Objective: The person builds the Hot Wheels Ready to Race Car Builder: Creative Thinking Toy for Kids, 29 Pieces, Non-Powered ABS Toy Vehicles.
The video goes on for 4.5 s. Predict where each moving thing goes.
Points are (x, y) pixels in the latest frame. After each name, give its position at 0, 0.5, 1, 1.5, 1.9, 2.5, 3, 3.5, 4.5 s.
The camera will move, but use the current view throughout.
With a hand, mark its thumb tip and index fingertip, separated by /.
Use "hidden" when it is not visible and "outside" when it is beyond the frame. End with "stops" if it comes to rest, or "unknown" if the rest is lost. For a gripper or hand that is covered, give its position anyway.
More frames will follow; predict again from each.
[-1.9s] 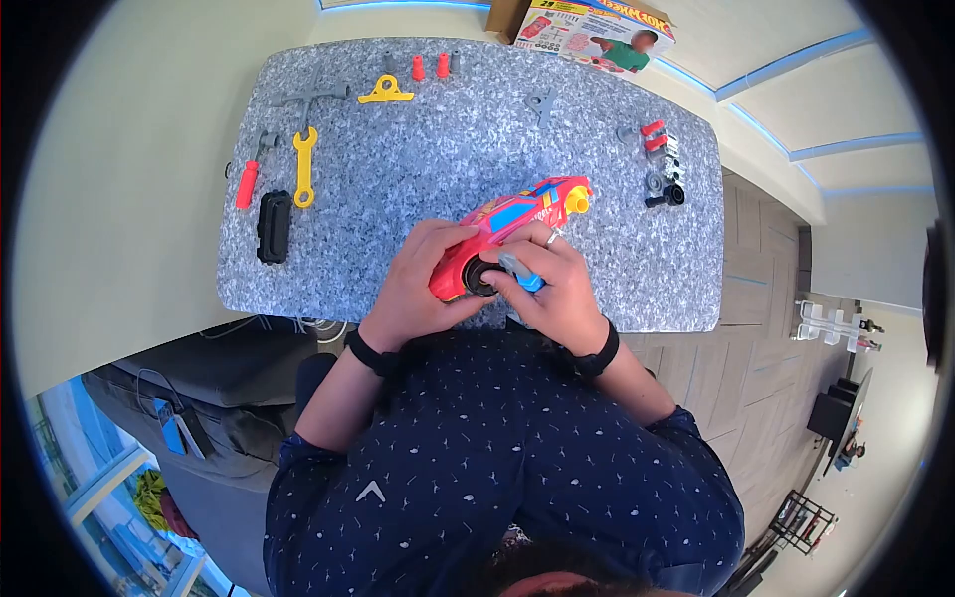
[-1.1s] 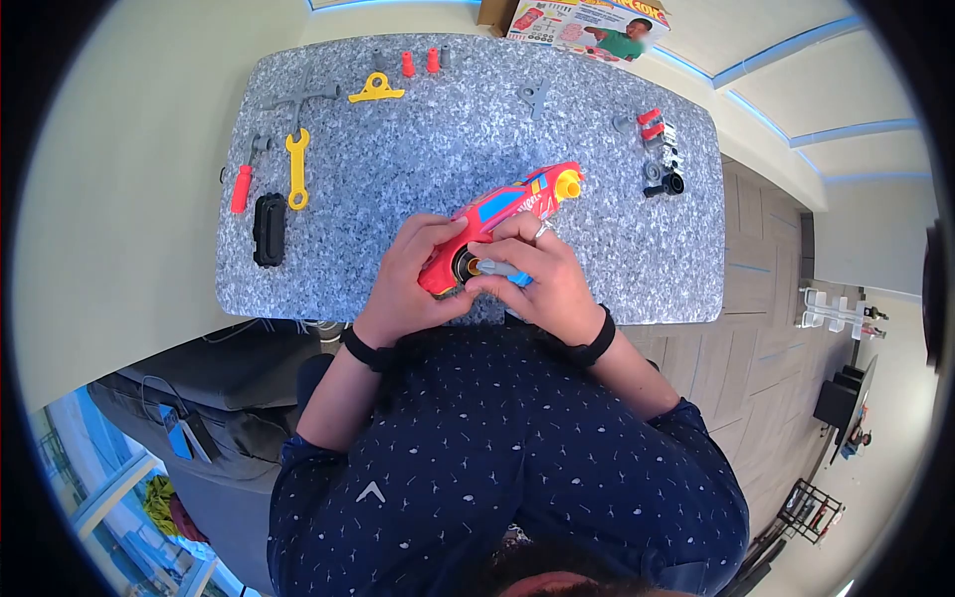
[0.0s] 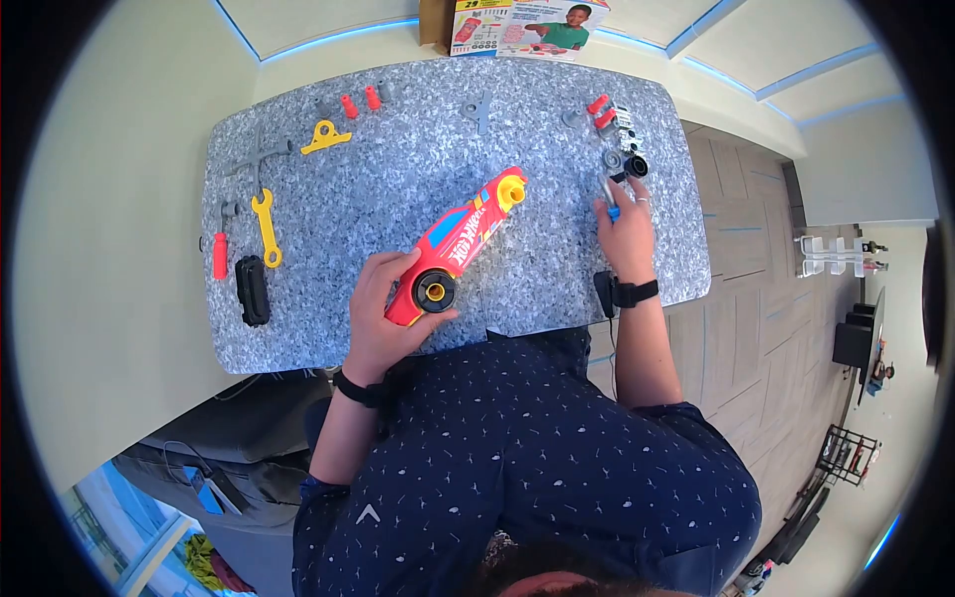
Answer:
red toy car body: (460, 243) (462, 244) (458, 244) (451, 239) (441, 232) (400, 285) (404, 287) (444, 249) (450, 224)
blue toy screwdriver: (612, 207) (572, 254) (501, 268) (496, 278) (457, 278) (423, 275) (413, 275) (410, 275) (638, 161)
black toy wheel: (434, 291) (440, 291) (441, 292) (426, 287) (419, 288) (410, 282) hidden hidden (410, 268)
black toy screw: (618, 178) (523, 259) (443, 294) (428, 289) (423, 289) hidden hidden hidden hidden
left hand: (453, 314)/(419, 254) (438, 304)/(422, 253) (451, 312)/(424, 256) (461, 306)/(429, 250) (454, 296)/(432, 255) (428, 290)/(419, 252) (421, 290)/(412, 244) (419, 291)/(409, 245) (427, 282)/(419, 223)
right hand: (600, 201)/(611, 180) (530, 265)/(513, 252) (473, 294)/(462, 248) (490, 301)/(485, 266) (454, 298)/(441, 264) (418, 310)/(394, 273) (413, 307)/(389, 262) (405, 309)/(388, 268) (617, 155)/(635, 140)

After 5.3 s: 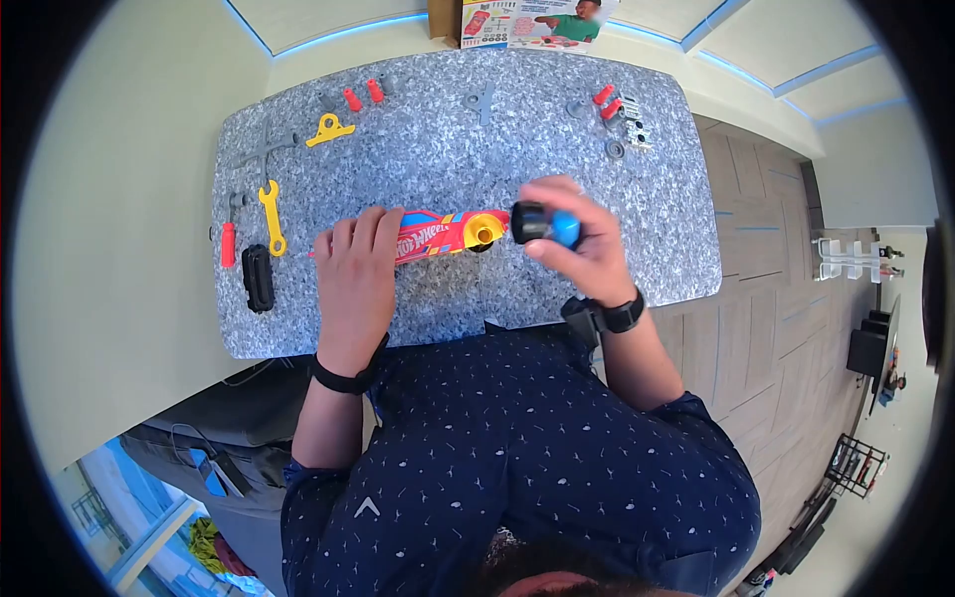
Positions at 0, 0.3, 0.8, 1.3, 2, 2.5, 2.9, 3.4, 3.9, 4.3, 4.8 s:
red toy car body: (422, 236) (418, 240) (436, 238) (389, 246) (380, 241) (372, 250) stops
blue toy screwdriver: (564, 228) (538, 237) (519, 242) (623, 153) (572, 192) (499, 235) (505, 242) (538, 235) (610, 144) (597, 192) (537, 220)
black toy wheel: (530, 222) (488, 234) (483, 239) (475, 243) stops
gray wheel rim ring: (615, 149) (615, 149) (615, 149) (614, 150) (531, 202) (466, 247) stops
gray toy screw: (615, 128) (615, 128) (615, 128) (615, 128) (615, 128) (615, 128) (615, 128) (615, 128) (617, 123) (560, 176) (477, 243)
left hand: (383, 250)/(397, 210) (382, 253)/(396, 213) (453, 278)/(440, 211) (486, 264)/(482, 216) (472, 259)/(472, 196) (471, 267)/(465, 188) (469, 265)/(468, 189) (480, 265)/(472, 193) (484, 272)/(472, 199) (488, 269)/(472, 199) (494, 269)/(471, 196)
right hand: (524, 249)/(525, 207) (498, 269)/(492, 226) (484, 266)/(481, 214) (603, 161)/(616, 139) (536, 202)/(535, 187) (473, 244)/(464, 232) (477, 262)/(466, 233) (492, 250)/(491, 211) (587, 143)/(608, 112) (555, 190)/(555, 181) (493, 239)/(491, 205)

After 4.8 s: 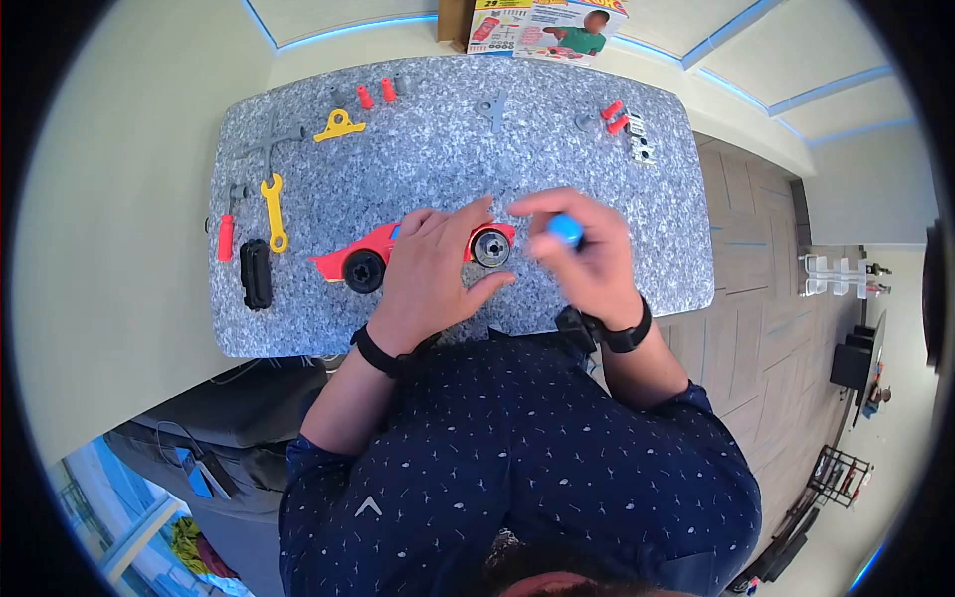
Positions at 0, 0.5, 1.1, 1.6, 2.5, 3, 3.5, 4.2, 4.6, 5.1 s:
red toy car body: (388, 246) (389, 247) (397, 242) (397, 242) (397, 241) (398, 242) (400, 246) (412, 273) (443, 281) (456, 242)
blue toy screwdriver: (564, 231) (521, 252) (515, 232) (510, 227) (511, 233) (503, 235) (515, 239) (536, 275) (536, 284) (601, 188)
black toy wheel: (363, 270) (363, 270) (363, 270) (363, 270) (363, 270) (363, 270) (363, 270) (372, 314) (386, 325) hidden
black toy screw: (361, 272) (361, 272) (361, 272) (361, 272) (361, 272) (361, 272) (361, 272) (370, 318) hidden hidden
black toy wheel: (489, 246) (489, 246) hidden hidden hidden hidden hidden (497, 294) (505, 304) hidden
gray wheel rim ring: (491, 248) (491, 248) hidden hidden hidden hidden hidden (495, 295) (503, 305) hidden
gray toy screw: (494, 249) hidden hidden hidden hidden hidden hidden (495, 296) (503, 308) hidden
left hand: (508, 276)/(491, 203) (512, 277)/(492, 234) (495, 254)/(498, 226) (489, 250)/(498, 217) (488, 251)/(501, 223) (481, 253)/(500, 228) (496, 256)/(504, 208) (474, 298)/(494, 253) (404, 333)/(391, 245) (431, 285)/(426, 208)
right hand: (523, 247)/(517, 213) (558, 259)/(483, 252) (510, 260)/(503, 238) (499, 266)/(492, 218) (499, 261)/(507, 217) (493, 267)/(506, 234) (496, 268)/(521, 240) (512, 288)/(500, 258) (523, 291)/(508, 265) (589, 198)/(604, 164)

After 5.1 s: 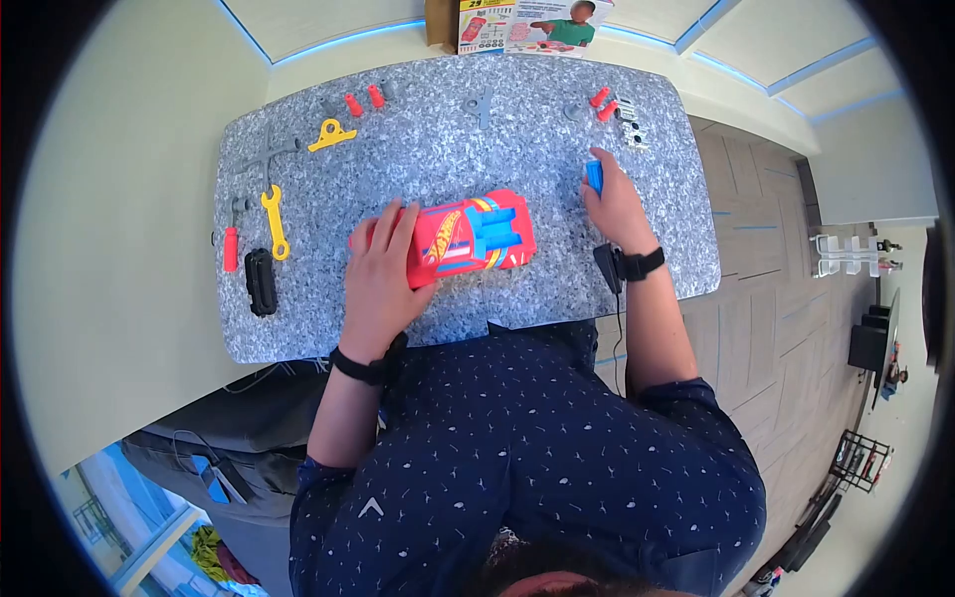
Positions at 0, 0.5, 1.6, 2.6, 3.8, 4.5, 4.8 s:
red toy car body: (448, 239) (457, 223) (453, 234) (462, 228) stops
blue toy screwdriver: (594, 176) (599, 155) stops
chrome engine block with two holes: (633, 134) (633, 134) (420, 230) (430, 232) stops
chrome exhaust piece: (625, 110) (625, 110) (625, 110) (627, 114) (513, 216) stops
left hand: (427, 283)/(415, 207) (432, 272)/(413, 199) (435, 278)/(402, 202) (430, 268)/(410, 205) (432, 268)/(413, 205) stops
right hand: (582, 187)/(594, 152) (595, 178)/(610, 161) (434, 248)/(416, 209) (626, 127)/(623, 100) (527, 237)/(520, 210) (609, 125)/(610, 101) (603, 126)/(606, 102)

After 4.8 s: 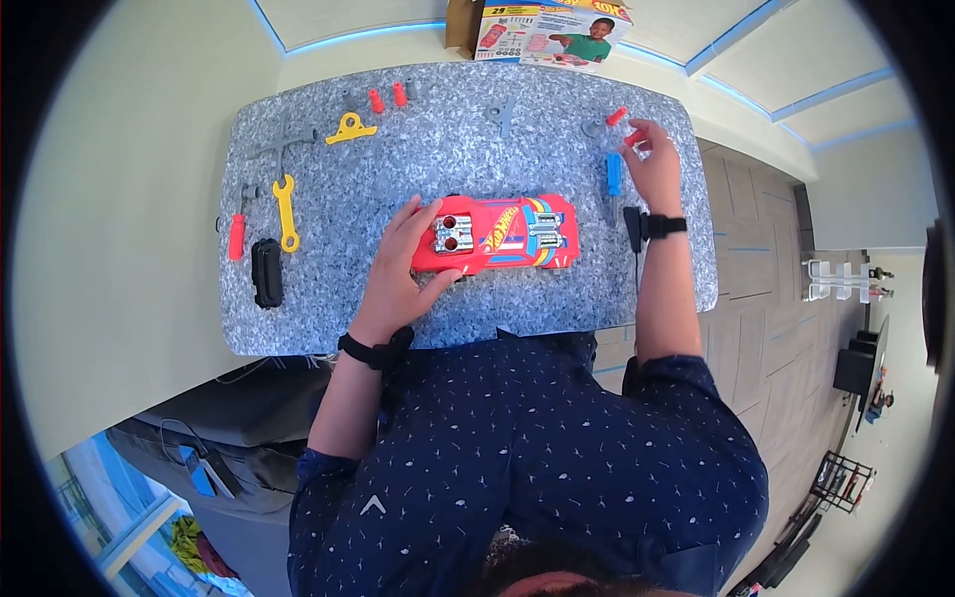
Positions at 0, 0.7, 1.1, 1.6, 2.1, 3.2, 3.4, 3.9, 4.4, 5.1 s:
red toy car body: (489, 234) (476, 248) (484, 239) (483, 238) (482, 243) (496, 253) stops
blue toy screwdriver: (613, 181) (613, 181) (613, 181) (613, 181) (613, 181) (502, 161) (464, 176) (453, 207) (460, 198) (451, 196)
red toy screw: (634, 139) (451, 220) (449, 222) (449, 222) hidden hidden hidden hidden hidden hidden
red toy screw: (616, 116) (616, 116) (616, 116) (624, 114) (451, 237) (453, 244) stops
left hand: (456, 271)/(441, 205) (448, 264)/(433, 206) (449, 261)/(433, 205) (448, 262)/(432, 207) (449, 263)/(434, 207) (463, 230)/(455, 188) (454, 217)/(445, 194) (451, 226)/(446, 186) (447, 220)/(442, 175) (467, 246)/(460, 188)
right hand: (619, 146)/(624, 122) (455, 208)/(447, 220) (514, 162)/(514, 154) (608, 119)/(615, 105) (455, 228)/(447, 242) (495, 176)/(506, 114) (460, 191)/(462, 130) (462, 212)/(442, 180) (446, 220)/(436, 174) (442, 221)/(438, 175)

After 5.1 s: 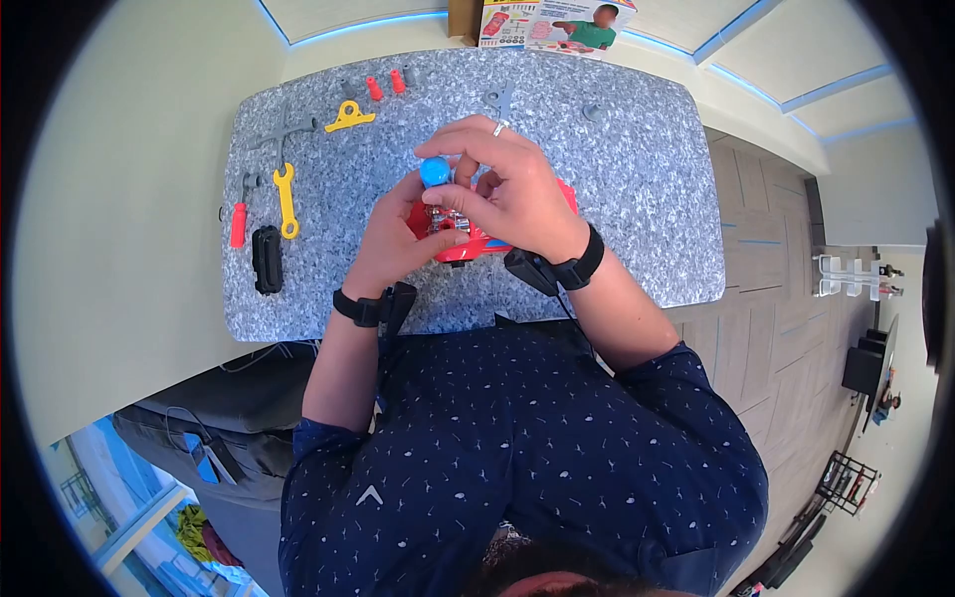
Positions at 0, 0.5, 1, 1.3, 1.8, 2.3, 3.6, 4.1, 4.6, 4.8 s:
blue toy screwdriver: (436, 175) (420, 173) (438, 177) (442, 180) (445, 198) (418, 199) (456, 197) (444, 205) (448, 201) (504, 172)
left hand: (460, 229)/(453, 170) (441, 209)/(445, 181) (469, 247)/(449, 194) (472, 245)/(453, 196) (471, 242)/(457, 192) (444, 228)/(438, 187) (450, 223)/(446, 170) (466, 250)/(452, 205) (466, 248)/(456, 193) (469, 248)/(459, 179)
right hand: (430, 201)/(424, 155) (431, 197)/(422, 150) (431, 197)/(413, 164) (432, 200)/(418, 163) (428, 228)/(421, 180) (439, 216)/(426, 180) (435, 223)/(429, 186) (443, 224)/(422, 192) (443, 222)/(429, 195) (510, 181)/(517, 144)

